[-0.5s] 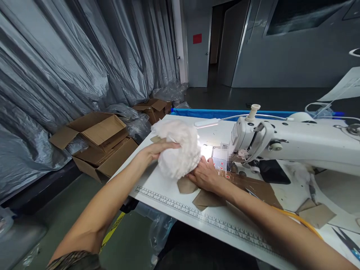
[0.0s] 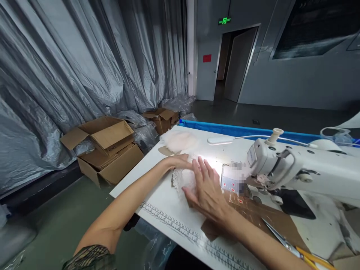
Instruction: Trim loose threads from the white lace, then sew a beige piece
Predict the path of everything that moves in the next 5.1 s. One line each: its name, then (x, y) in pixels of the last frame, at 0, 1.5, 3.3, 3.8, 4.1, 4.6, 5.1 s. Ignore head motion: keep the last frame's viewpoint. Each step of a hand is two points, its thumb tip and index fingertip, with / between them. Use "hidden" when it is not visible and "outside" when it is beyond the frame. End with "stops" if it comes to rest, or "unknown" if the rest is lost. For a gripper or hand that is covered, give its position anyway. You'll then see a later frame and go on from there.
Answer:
white lace bundle: (186, 182) (203, 153) (175, 133) stops
stack of sheer pale pink fabric: (180, 141) (166, 172) (168, 167) stops
large notched beige fabric piece: (167, 151) (159, 194) (170, 191) stops
small folded beige fabric piece: (213, 229) (213, 229) (213, 229) (213, 229) (213, 229) (232, 219) (267, 230)
red and yellow handled scissors: (298, 254) (298, 254) (298, 254) (298, 254) (298, 254) (294, 249) (326, 250)
left hand: (199, 172)/(196, 166) (172, 188)/(170, 162) unknown
right hand: (188, 186)/(194, 163) (198, 163)/(203, 144) (269, 187)/(292, 184) unknown

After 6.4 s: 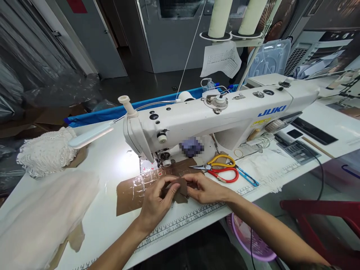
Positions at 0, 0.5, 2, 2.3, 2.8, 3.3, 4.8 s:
stack of sheer pale pink fabric: (45, 218) (45, 218) (45, 218) (46, 217) (51, 208) (45, 221) (31, 230)
small folded beige fabric piece: (179, 191) (187, 177) (234, 161) stops
left hand: (177, 186)/(178, 183) (172, 187)/(167, 168) (80, 237)/(43, 214) (69, 237)/(26, 216) (80, 223)/(51, 209) outside (47, 226)/(18, 219)
right hand: (181, 191)/(182, 195) (192, 178)/(200, 184) outside outside (159, 211)/(156, 212) (158, 214)/(156, 217) (157, 215)/(157, 214)

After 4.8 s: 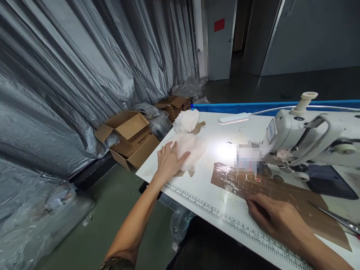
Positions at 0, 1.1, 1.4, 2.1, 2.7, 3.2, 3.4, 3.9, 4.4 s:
large notched beige fabric piece: (184, 172) (184, 172) (184, 172) (184, 172) (183, 168) (218, 185) (234, 189) (231, 177) (232, 163)
single sheer pale pink fabric piece: hidden (238, 176) (237, 177) (192, 149) hidden hidden hidden hidden hidden
left hand: (188, 154)/(178, 143) (214, 161)/(212, 149) (227, 187)/(225, 166) (178, 140)/(182, 131) (184, 155)/(192, 145) (186, 156)/(194, 147) (187, 156)/(192, 144) (256, 210)/(255, 187) (242, 190)/(253, 179)
right hand: (252, 206)/(248, 206) (269, 197)/(266, 194) (266, 197)/(264, 194) (266, 202)/(263, 197) (176, 181)/(169, 174) (225, 219)/(225, 227) (245, 230)/(240, 230) (266, 221)/(259, 208) (271, 193)/(262, 190)

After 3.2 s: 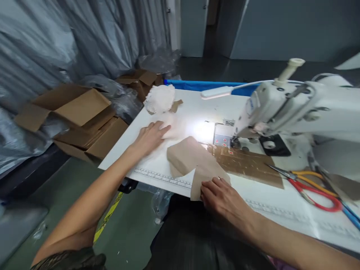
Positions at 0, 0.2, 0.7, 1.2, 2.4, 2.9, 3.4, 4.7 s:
large notched beige fabric piece: (196, 164) (218, 164) (220, 152) (218, 138) (215, 138) (213, 137) (213, 137) (208, 137)
left hand: (162, 139)/(171, 129) (164, 139)/(169, 125) (230, 179)/(229, 160) (219, 164)/(228, 154) (223, 157)/(229, 154) (220, 155)/(226, 152) (229, 167)/(226, 151) (217, 154)/(222, 150)
right hand: (206, 193)/(206, 199) (223, 198)/(219, 199) (238, 185)/(232, 176) (241, 163)/(234, 161) (234, 150)/(232, 153) (251, 160)/(256, 166) (243, 167)/(238, 156) (250, 180)/(247, 171)

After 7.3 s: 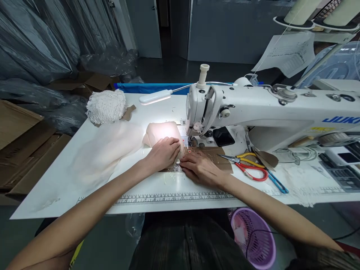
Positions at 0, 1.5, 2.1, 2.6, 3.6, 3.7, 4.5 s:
large notched beige fabric piece: (164, 140) (167, 159) (172, 161) (170, 149) (171, 145) (170, 142) (172, 132)
left hand: (180, 150)/(181, 148) (182, 140)/(181, 144) (183, 143)/(182, 146) (182, 140)/(181, 143) (181, 136)/(182, 137) (181, 138)/(182, 140) (183, 144)/(186, 140)
right hand: (183, 169)/(181, 169) (186, 171)/(179, 162) (195, 166)/(200, 168) (188, 163)/(184, 153) (193, 161)/(187, 154) (194, 162)/(186, 156) (199, 159)/(191, 153)

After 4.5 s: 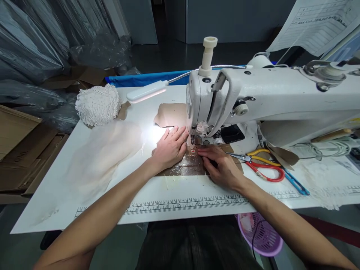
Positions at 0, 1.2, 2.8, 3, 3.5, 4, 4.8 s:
large notched beige fabric piece: (173, 131) (172, 121) stops
single sheer pale pink fabric piece: hidden hidden (187, 179) (190, 195) (198, 177) (194, 189) (175, 164)
left hand: (186, 144)/(189, 138) (134, 160)/(130, 147) (192, 192)/(191, 188) (194, 188)/(195, 179) (145, 175)/(150, 168) (126, 159)/(118, 140) (157, 159)/(162, 148)

